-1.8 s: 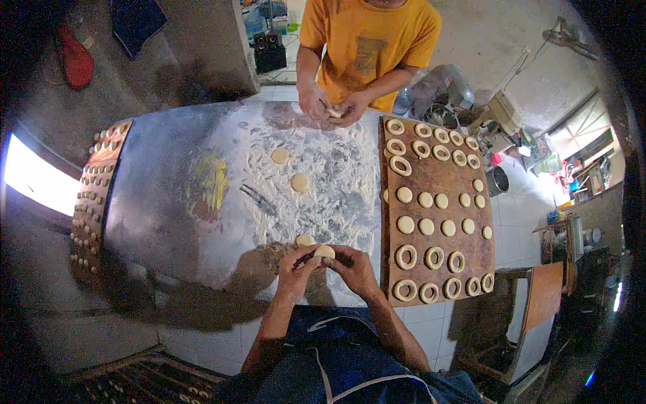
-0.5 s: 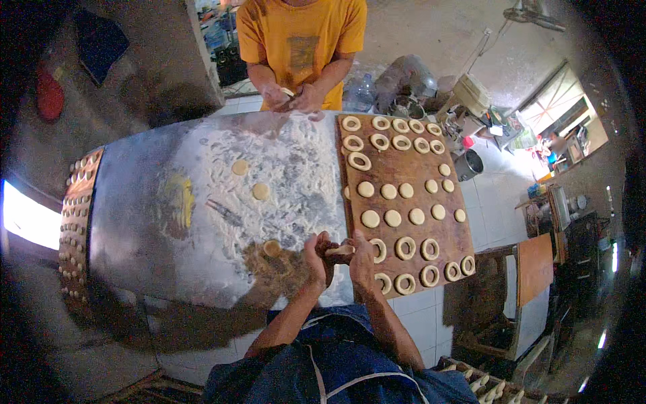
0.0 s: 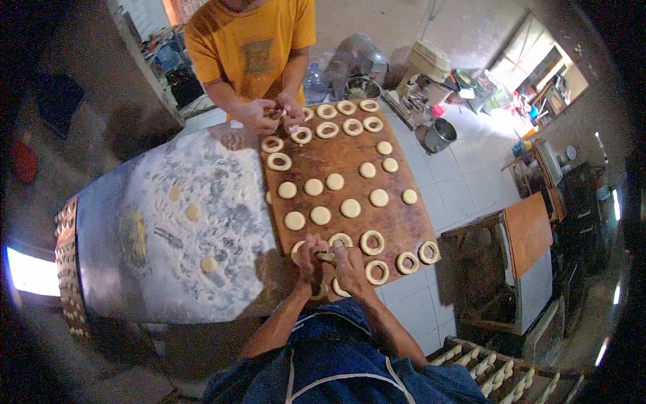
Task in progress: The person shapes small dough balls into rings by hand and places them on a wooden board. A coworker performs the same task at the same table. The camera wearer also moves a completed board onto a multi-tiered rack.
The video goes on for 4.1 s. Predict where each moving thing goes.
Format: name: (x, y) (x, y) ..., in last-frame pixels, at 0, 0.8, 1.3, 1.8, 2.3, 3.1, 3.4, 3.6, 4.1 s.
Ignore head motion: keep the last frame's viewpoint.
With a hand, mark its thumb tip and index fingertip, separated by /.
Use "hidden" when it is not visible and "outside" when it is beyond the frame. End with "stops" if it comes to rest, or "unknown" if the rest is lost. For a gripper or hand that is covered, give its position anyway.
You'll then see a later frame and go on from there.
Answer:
dough piece: (326, 256) (399, 233) stops
dough piece: (209, 265) (209, 265) (209, 265) (209, 268) (225, 272) (218, 282) (227, 277) (235, 277) (265, 265)
left hand: (321, 241)/(323, 245) (387, 222)/(382, 225) (395, 227)/(391, 217) (202, 267)/(198, 265) (228, 269)/(226, 268) (213, 278)/(214, 269) (220, 281)/(212, 268) (220, 267)/(219, 264) (244, 252)/(254, 258)
right hand: (340, 245)/(334, 258) (406, 240)/(416, 228) (393, 252)/(396, 237) (381, 261)/(384, 242) (251, 277)/(246, 263) (219, 287)/(213, 263) (240, 262)/(241, 264) (240, 256)/(237, 275) (271, 248)/(266, 261)

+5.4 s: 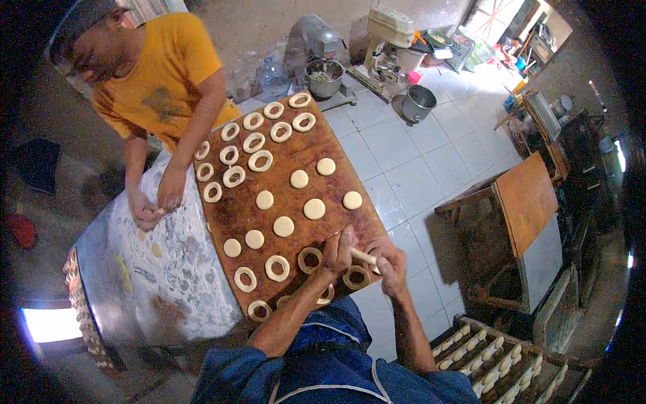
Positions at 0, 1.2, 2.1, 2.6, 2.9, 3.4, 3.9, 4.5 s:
dough piece: (363, 257) (372, 231) stops
dough piece: (352, 200) hidden (202, 300) (201, 303) (209, 293) (259, 282) (315, 256) (358, 202)
dough piece: (314, 209) (326, 216) (190, 313) stops
left hand: (348, 233)/(350, 238) (331, 216)/(326, 206) (206, 303)/(208, 296) (195, 313)/(191, 298) (196, 289)/(207, 289) (249, 268)/(253, 265) (304, 239)/(310, 245) (338, 185)/(336, 183)
right hand: (376, 256)/(372, 260) (350, 210)/(351, 203) (211, 302)/(215, 284) (218, 291)/(226, 287) (217, 278)/(227, 288) (259, 269)/(267, 271) (309, 250)/(313, 258) (369, 212)/(386, 189)

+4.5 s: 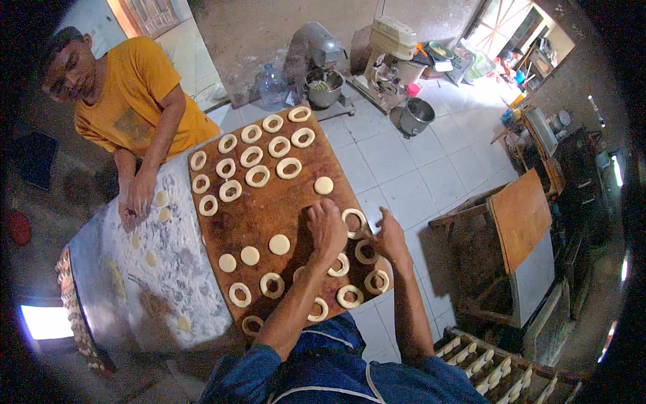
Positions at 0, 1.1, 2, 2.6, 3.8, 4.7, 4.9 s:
dough piece: (280, 244) hidden (160, 293) (172, 296) (295, 265) (322, 229) (322, 229)
dough piece: (249, 256) (252, 270) (158, 313) stops
left hand: (333, 204)/(331, 202) (252, 271)/(247, 262) (159, 299)/(160, 295) (170, 305)/(163, 301) (284, 246)/(291, 252) (290, 265)/(283, 255) (200, 316)/(191, 310)
right hand: (363, 231)/(381, 208) (291, 244)/(292, 238) (167, 296)/(164, 283) (178, 276)/(180, 280) (297, 258)/(300, 260) (328, 254)/(331, 235) (302, 280)/(302, 261)

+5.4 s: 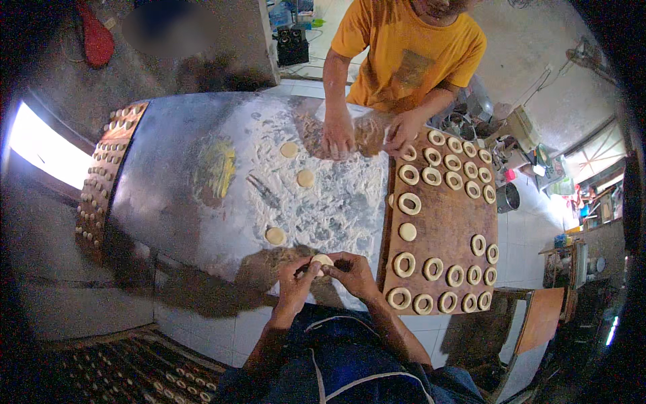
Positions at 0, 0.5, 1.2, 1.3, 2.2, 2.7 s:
dough piece: (322, 263) (312, 265) (344, 253) (354, 253) (421, 267) (452, 273)
left hand: (319, 264)/(316, 258) (310, 263)/(302, 249) (329, 236)/(337, 243) (334, 233)/(345, 244) (420, 253)/(419, 252) (449, 250)/(443, 252)
right hand: (325, 270)/(325, 260) (311, 277)/(315, 241) (356, 232)/(343, 252) (368, 235)/(353, 251) (433, 260)/(421, 265) (464, 269)/(456, 267)

